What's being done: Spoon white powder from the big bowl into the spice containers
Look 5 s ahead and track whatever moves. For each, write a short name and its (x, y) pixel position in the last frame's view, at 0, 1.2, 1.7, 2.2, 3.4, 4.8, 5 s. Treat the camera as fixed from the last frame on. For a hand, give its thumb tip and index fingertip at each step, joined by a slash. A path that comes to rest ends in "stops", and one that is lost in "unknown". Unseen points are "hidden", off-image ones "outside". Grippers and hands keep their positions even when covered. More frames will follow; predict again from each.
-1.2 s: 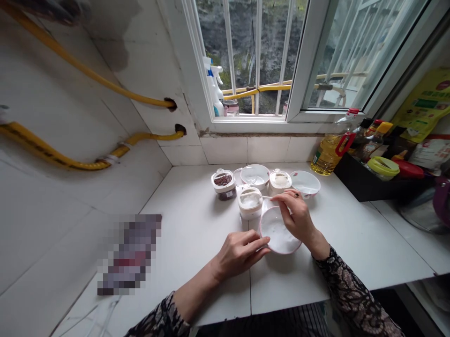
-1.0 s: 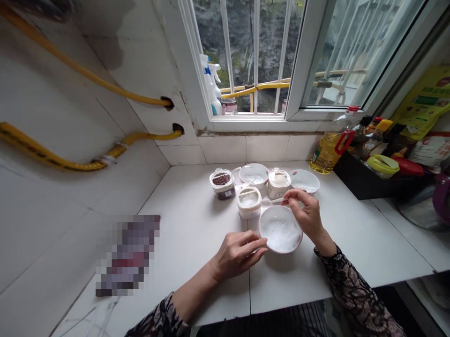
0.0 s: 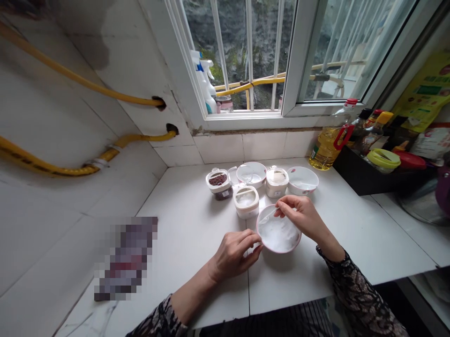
small white plastic spoon: (271, 215) (269, 222) (271, 219) (271, 219) (260, 198) (273, 219) (274, 216)
right hand: (277, 204)/(274, 214) (277, 212)/(269, 217) (278, 211)/(272, 217) (278, 210)/(273, 217) (275, 198)/(269, 200) (282, 205)/(278, 210) (282, 202)/(280, 206)

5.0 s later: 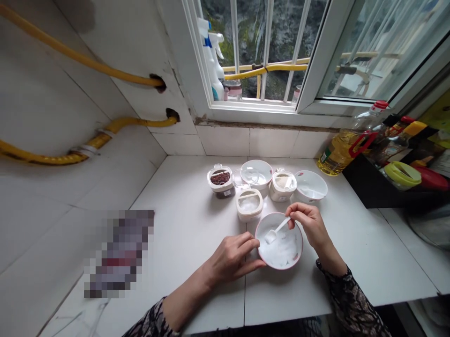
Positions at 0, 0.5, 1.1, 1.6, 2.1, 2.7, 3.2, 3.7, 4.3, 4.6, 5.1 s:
small white plastic spoon: (278, 227) (259, 204) (274, 235) (278, 231) (270, 204) (279, 230) (276, 232) (274, 223) (269, 205) (284, 227) (277, 234)
right hand: (289, 213)/(286, 217) (278, 211)/(268, 211) (283, 222)/(276, 229) (289, 215)/(285, 220) (287, 202)/(283, 202) (291, 216)/(285, 224) (287, 219)/(282, 225) (288, 210)/(284, 213) (288, 212)/(279, 211) (296, 215)/(291, 221) (286, 221)/(280, 228)

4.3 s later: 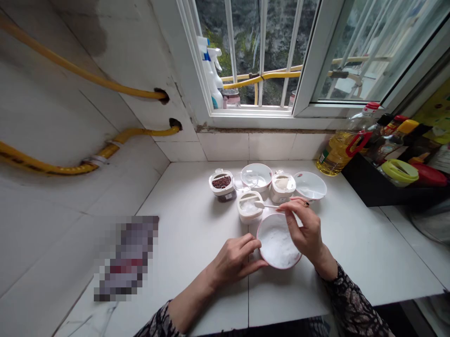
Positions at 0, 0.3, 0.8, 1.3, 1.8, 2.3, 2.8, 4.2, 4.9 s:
small white plastic spoon: (269, 206) (284, 227) (278, 234) (279, 230) (277, 235) (268, 205) (273, 213) (273, 218) (280, 224)
right hand: (287, 211)/(278, 211) (295, 214)/(290, 221) (286, 221)/(281, 228) (288, 218)/(283, 223) (287, 219)/(283, 224) (287, 202)/(283, 203) (290, 212)/(281, 215) (287, 208)/(284, 210) (293, 212)/(287, 218)

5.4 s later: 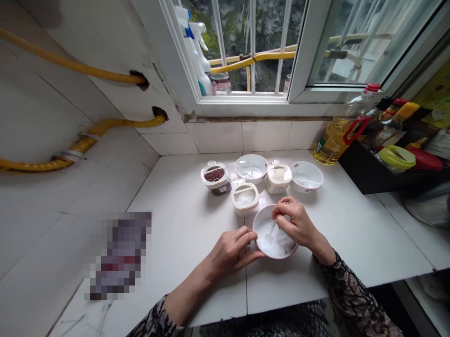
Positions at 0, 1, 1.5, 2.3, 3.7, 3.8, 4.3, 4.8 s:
small white plastic spoon: (272, 228) (269, 208) (264, 197) (272, 224) (262, 195) (267, 199) (268, 224) (273, 219)
right hand: (280, 215)/(275, 223) (283, 196)/(281, 199) (283, 202)/(273, 203) (283, 209)/(278, 215) (280, 201)/(268, 200) (287, 199)/(278, 201) (277, 213)/(270, 220) (285, 207)/(279, 211)

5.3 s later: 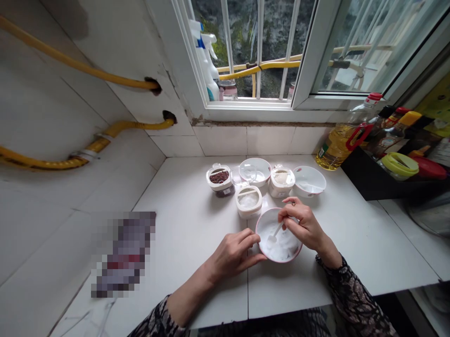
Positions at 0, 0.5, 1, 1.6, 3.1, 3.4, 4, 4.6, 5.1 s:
small white plastic spoon: (277, 231) (277, 230) (274, 214) (271, 204) (277, 226) (271, 204) (271, 212) (273, 225) (277, 222)
right hand: (286, 219)/(280, 228) (286, 214)/(281, 221) (288, 201)/(285, 204) (290, 203)/(282, 203) (287, 212)/(282, 219) (288, 198)/(284, 199) (288, 208)/(280, 212) (284, 216)/(278, 224) (288, 208)/(285, 212)

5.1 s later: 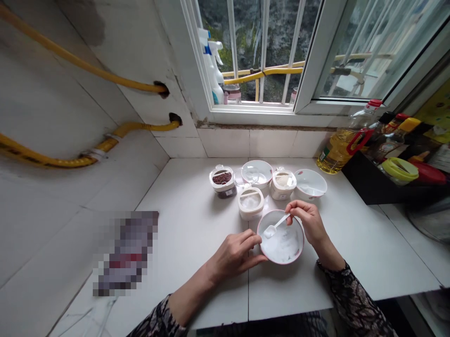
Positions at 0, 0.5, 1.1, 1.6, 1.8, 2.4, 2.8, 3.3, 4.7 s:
small white plastic spoon: (278, 224) (257, 200) (255, 202) (254, 204) (257, 206) (283, 220) (278, 228) (273, 235) (272, 236)
right hand: (290, 210)/(286, 213) (277, 206)/(265, 206) (273, 203)/(259, 204) (270, 203)/(257, 206) (276, 208)/(261, 208) (292, 211)/(287, 217) (283, 220)/(279, 227) (284, 227)/(277, 233) (288, 228)/(277, 235)

